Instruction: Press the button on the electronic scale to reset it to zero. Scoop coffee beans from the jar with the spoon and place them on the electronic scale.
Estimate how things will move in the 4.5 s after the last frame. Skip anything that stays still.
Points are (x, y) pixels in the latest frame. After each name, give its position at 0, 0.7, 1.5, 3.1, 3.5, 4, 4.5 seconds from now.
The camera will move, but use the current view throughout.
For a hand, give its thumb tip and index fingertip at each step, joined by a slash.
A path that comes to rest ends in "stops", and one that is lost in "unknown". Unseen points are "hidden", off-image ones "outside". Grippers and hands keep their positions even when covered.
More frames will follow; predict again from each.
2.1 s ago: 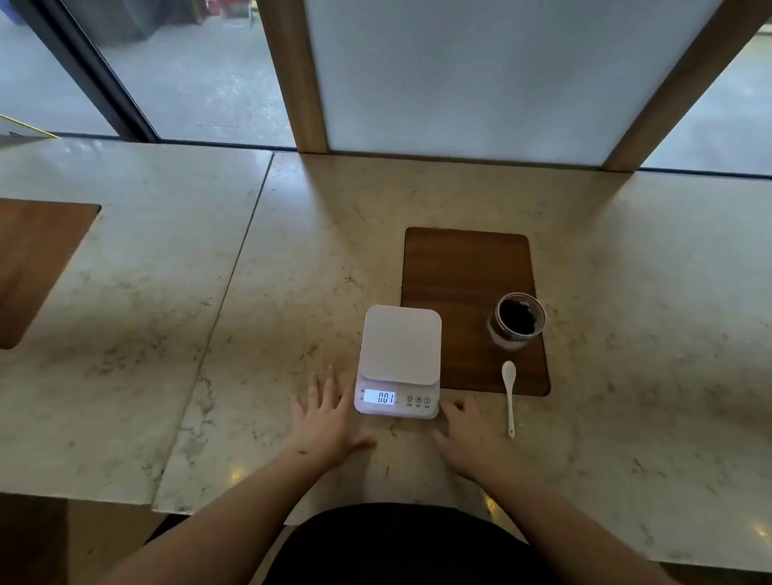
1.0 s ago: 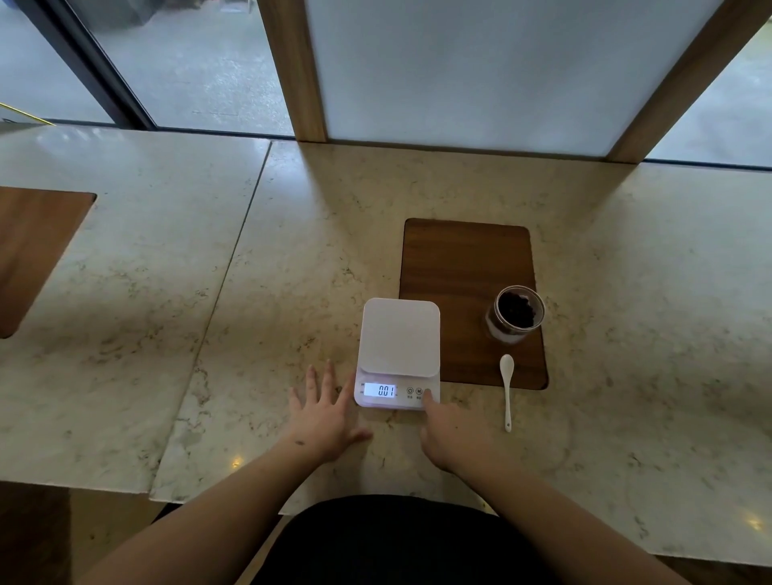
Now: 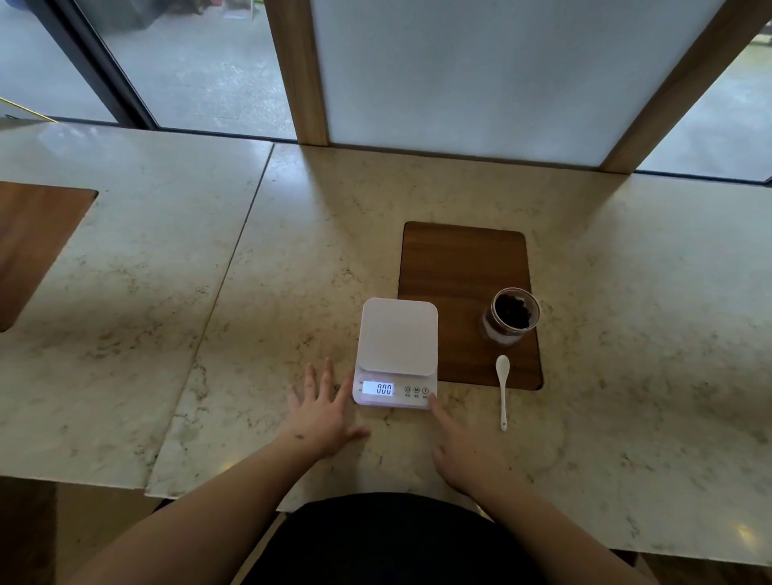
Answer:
small white spoon: (503, 386) (504, 381) (492, 372) (526, 323) stops
right hand: (439, 436)/(436, 384) (493, 408)/(501, 400) (500, 391)/(505, 404) (543, 339)/(535, 342) (537, 337)/(529, 345) stops

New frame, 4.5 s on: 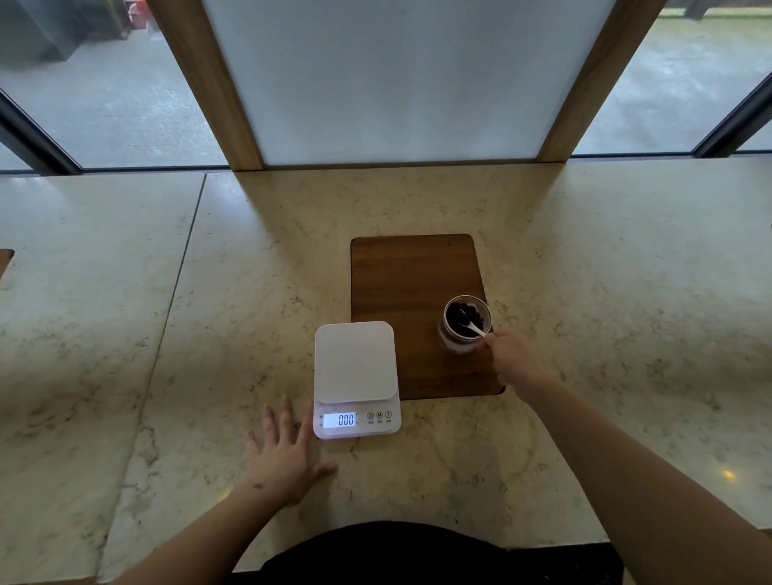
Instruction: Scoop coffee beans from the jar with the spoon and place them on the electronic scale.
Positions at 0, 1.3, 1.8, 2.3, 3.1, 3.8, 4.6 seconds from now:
small white spoon: (479, 330) (479, 327) (472, 322) (428, 331) (379, 363) (384, 353) (439, 371)
portion of dark coffee beans: hidden (462, 312) (454, 305) (413, 320) (362, 353) (357, 359) (357, 359)
right hand: (492, 338)/(479, 351) (496, 340)/(483, 348) (488, 336)/(476, 342) (452, 344)/(438, 357) (399, 372)/(387, 385) (399, 371)/(405, 378) (456, 388)/(446, 404)

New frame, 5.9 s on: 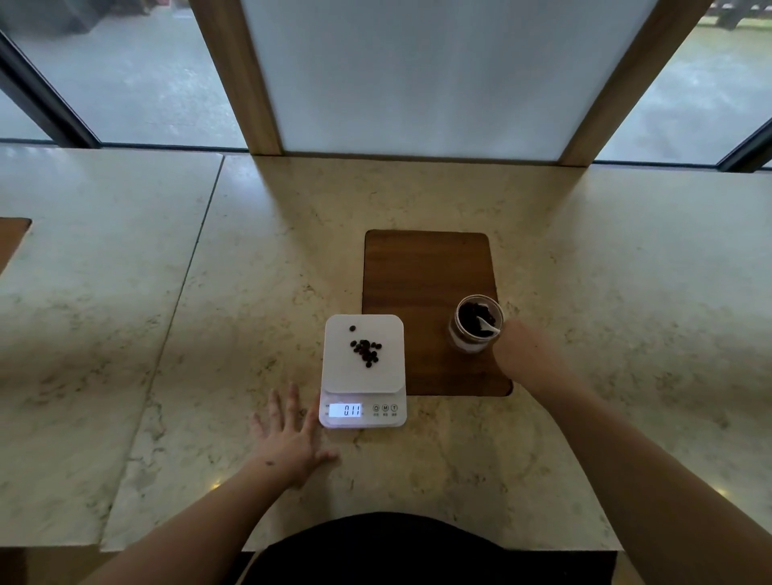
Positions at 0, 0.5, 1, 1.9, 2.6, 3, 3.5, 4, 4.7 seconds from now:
small white spoon: (492, 328) (488, 331) (487, 332) (488, 334) (492, 332) (491, 330) (474, 322) (417, 334) (398, 345)
right hand: (510, 338)/(505, 351) (503, 340)/(496, 346) (503, 344)/(491, 349) (502, 345)/(488, 351) (508, 346)/(495, 352) (508, 345)/(495, 351) (494, 338)/(481, 343) (439, 345)/(426, 356) (418, 353)/(405, 368)

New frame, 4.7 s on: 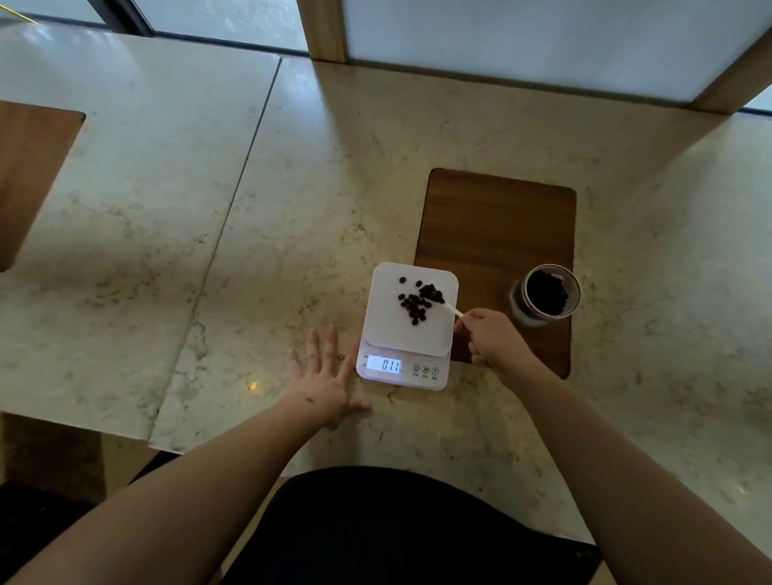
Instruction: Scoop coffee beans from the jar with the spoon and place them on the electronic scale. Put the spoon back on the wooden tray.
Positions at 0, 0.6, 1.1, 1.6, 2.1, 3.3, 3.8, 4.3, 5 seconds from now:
small white spoon: (450, 308) (447, 302) (464, 309) (466, 381) (500, 373) (529, 367) stops
right hand: (471, 319)/(454, 333) (465, 321)/(468, 332) (483, 335)/(479, 345) (475, 405)/(461, 424) (497, 395)/(486, 413) (522, 385)/(509, 395) (529, 401)/(530, 400) (519, 399)/(520, 405) (507, 400)/(519, 398)

